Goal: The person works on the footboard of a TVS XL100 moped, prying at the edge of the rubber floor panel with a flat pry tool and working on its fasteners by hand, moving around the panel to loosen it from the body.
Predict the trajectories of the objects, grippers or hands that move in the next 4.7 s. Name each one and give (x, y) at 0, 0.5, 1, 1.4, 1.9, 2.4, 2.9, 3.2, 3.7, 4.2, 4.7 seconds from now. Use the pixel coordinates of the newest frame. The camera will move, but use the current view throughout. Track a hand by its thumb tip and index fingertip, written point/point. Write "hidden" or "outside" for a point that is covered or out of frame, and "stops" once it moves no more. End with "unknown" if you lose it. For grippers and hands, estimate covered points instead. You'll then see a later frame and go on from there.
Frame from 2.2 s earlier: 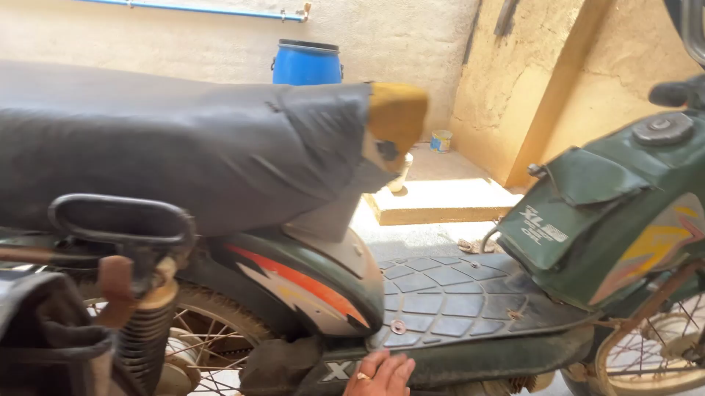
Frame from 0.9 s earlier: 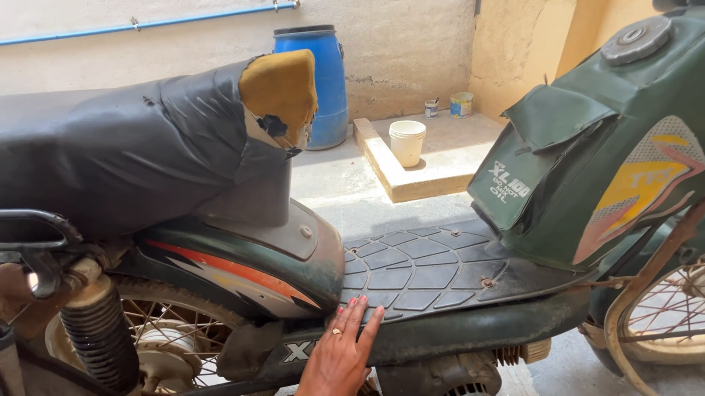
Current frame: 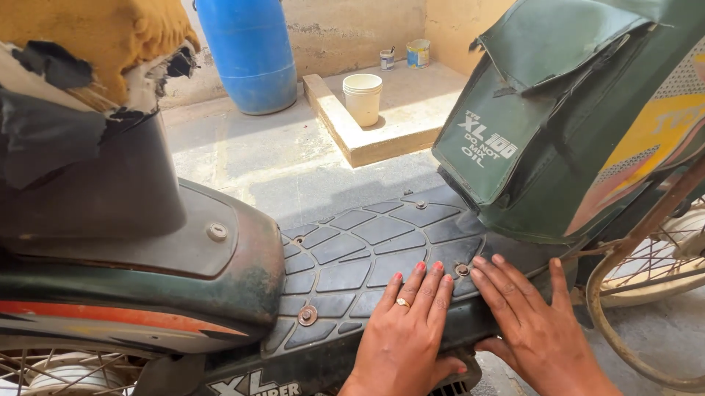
left hand: (459, 375)/(444, 277) (476, 315)/(462, 258) (466, 302)/(468, 256) (461, 291)/(472, 251) (452, 284)/(478, 255) (447, 280)/(471, 248) (444, 281)/(454, 248) (441, 283)/(454, 245) (448, 280)/(453, 247) (453, 275)/(457, 251) (458, 269)/(468, 258)
right hand: (476, 346)/(479, 269) (481, 339)/(484, 268) (494, 333)/(488, 266) (513, 280)/(490, 257) (508, 284)/(494, 263) (501, 285)/(489, 261) (480, 288)/(471, 257) (469, 258)/(475, 252) (468, 255)/(472, 251) (475, 255)/(486, 246) (470, 238)/(473, 233)

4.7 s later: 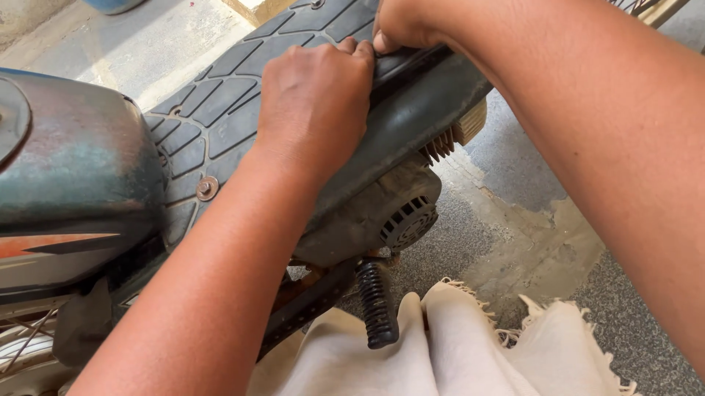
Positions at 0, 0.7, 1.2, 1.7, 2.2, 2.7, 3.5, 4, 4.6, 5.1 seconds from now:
left hand: (350, 75)/(359, 54) (348, 80)/(355, 46) (355, 88)/(352, 41) (355, 89)/(352, 42) (364, 94)/(371, 42) (382, 91)/(395, 47) (371, 93)/(391, 38) (360, 80)/(363, 29) (372, 85)/(389, 31) (403, 105)/(424, 47)
right hand: (376, 45)/(382, 41) (374, 53)/(389, 42) (384, 56)/(384, 45) (373, 55)/(379, 48) (423, 86)/(391, 50) (444, 55)/(439, 47) (448, 184)/(432, 165) unknown

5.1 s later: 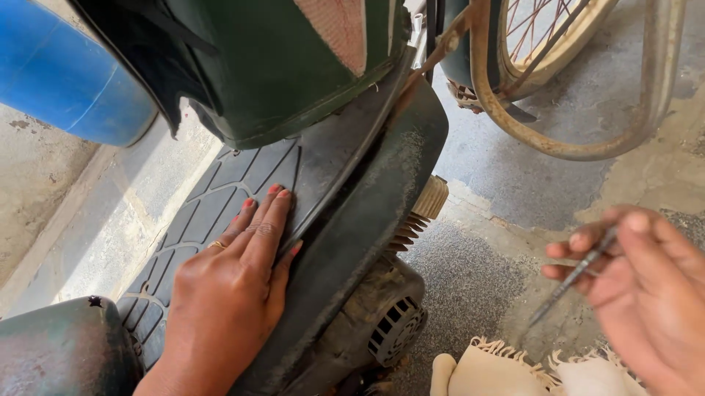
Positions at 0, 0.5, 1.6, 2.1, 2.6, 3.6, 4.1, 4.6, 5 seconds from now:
flat metal wrench-like pry tool: (573, 276) (482, 291) (388, 205) hidden hidden (402, 211) (406, 213) (411, 216) (415, 218)
left hand: (290, 247)/(284, 190) (306, 240)/(304, 187) (317, 238)/(320, 187) (353, 240)/(320, 181) (320, 209)/(317, 188) (329, 194)/(311, 188) (373, 240)/(353, 198) (355, 243)/(360, 204) (356, 244)/(361, 207)
right hand: (609, 232)/(580, 227) (500, 316)/(482, 267) (415, 210)/(409, 196) (400, 204)/(410, 214) (409, 188)/(417, 200) (449, 206)/(478, 223) (476, 189)/(507, 202) (476, 195)/(502, 204) (446, 208)/(466, 218)

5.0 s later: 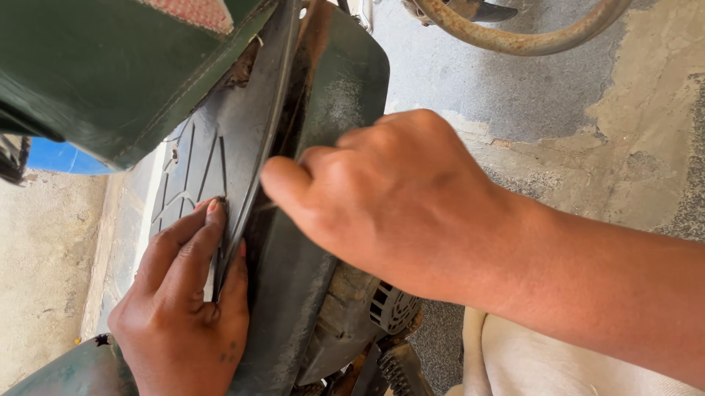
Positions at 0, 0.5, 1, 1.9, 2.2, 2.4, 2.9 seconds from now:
left hand: (237, 246)/(220, 205) (238, 248)/(214, 213) (237, 251)/(216, 215) (228, 250)/(214, 221) (230, 251)/(215, 221) (233, 253)/(217, 224) (220, 255)/(199, 227)
right hand: (309, 178)/(332, 185) (297, 209)/(324, 193) (297, 202)/(324, 192) (309, 202)/(289, 161) (310, 192)/(285, 159) (306, 188)/(282, 155) (279, 193)/(261, 160)

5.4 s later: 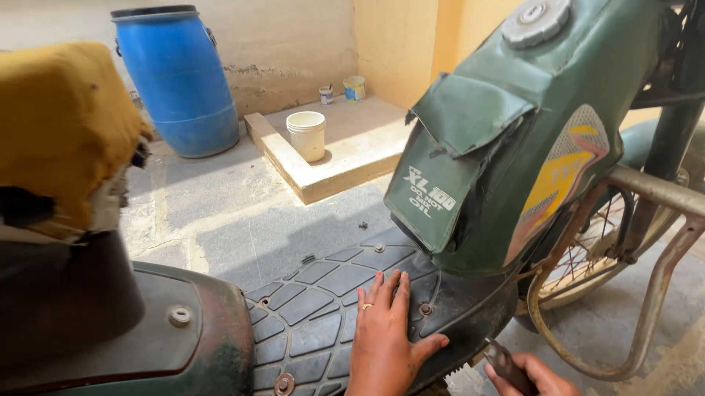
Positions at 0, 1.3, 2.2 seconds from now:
left hand: (444, 342)/(401, 273) (331, 358)/(322, 341) (305, 376)/(321, 347)

